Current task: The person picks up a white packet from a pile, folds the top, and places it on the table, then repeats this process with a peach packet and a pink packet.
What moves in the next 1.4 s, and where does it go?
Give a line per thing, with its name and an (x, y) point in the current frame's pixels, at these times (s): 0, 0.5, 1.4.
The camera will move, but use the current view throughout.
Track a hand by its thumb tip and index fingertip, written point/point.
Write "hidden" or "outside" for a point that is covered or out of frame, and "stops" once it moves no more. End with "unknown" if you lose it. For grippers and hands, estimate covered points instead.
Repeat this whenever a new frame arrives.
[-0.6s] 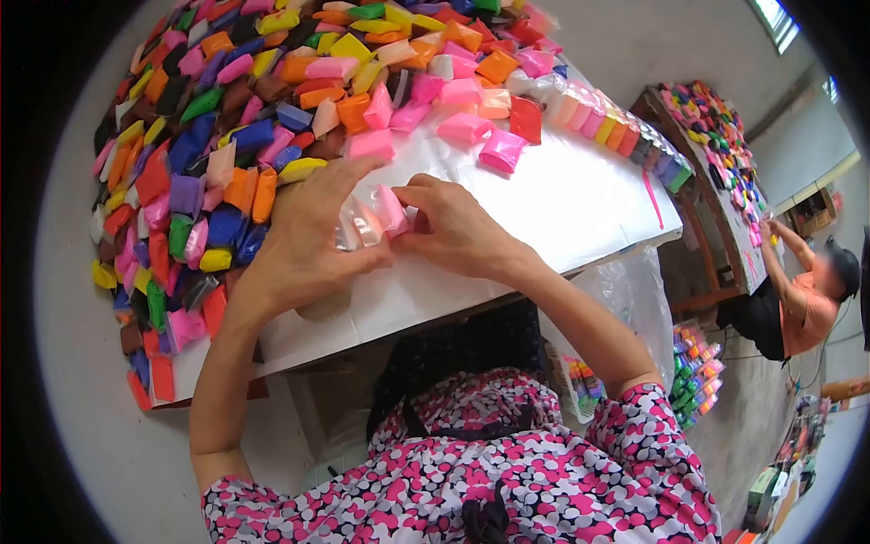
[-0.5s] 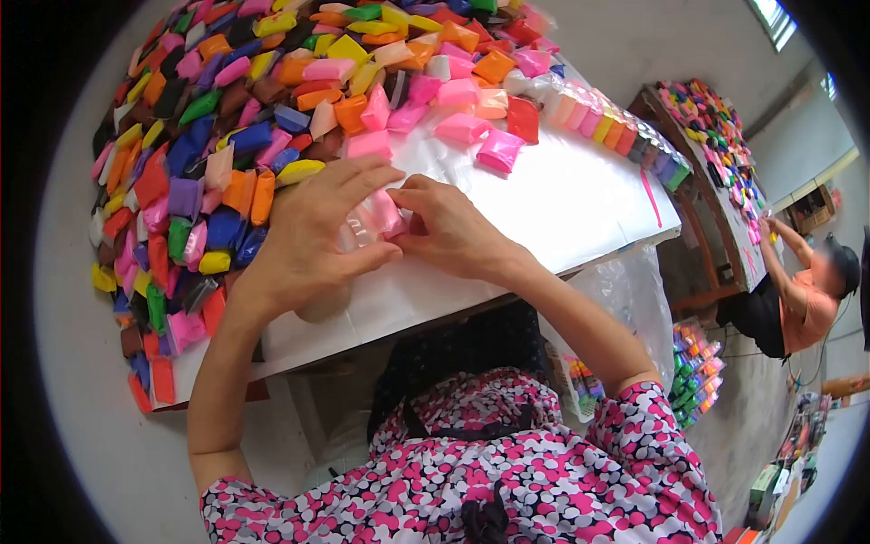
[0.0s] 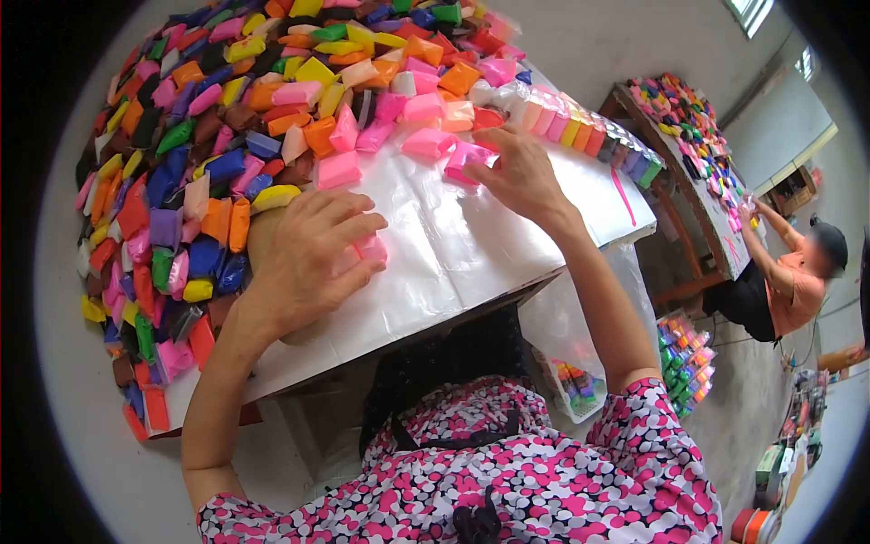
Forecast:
bright pink packet: (468, 163) (475, 190) (530, 255)
left hand: (371, 264)/(375, 225) (374, 262)/(380, 222) (489, 271)/(488, 249)
right hand: (468, 165)/(476, 141) (462, 199)/(485, 162) (526, 242)/(522, 230)

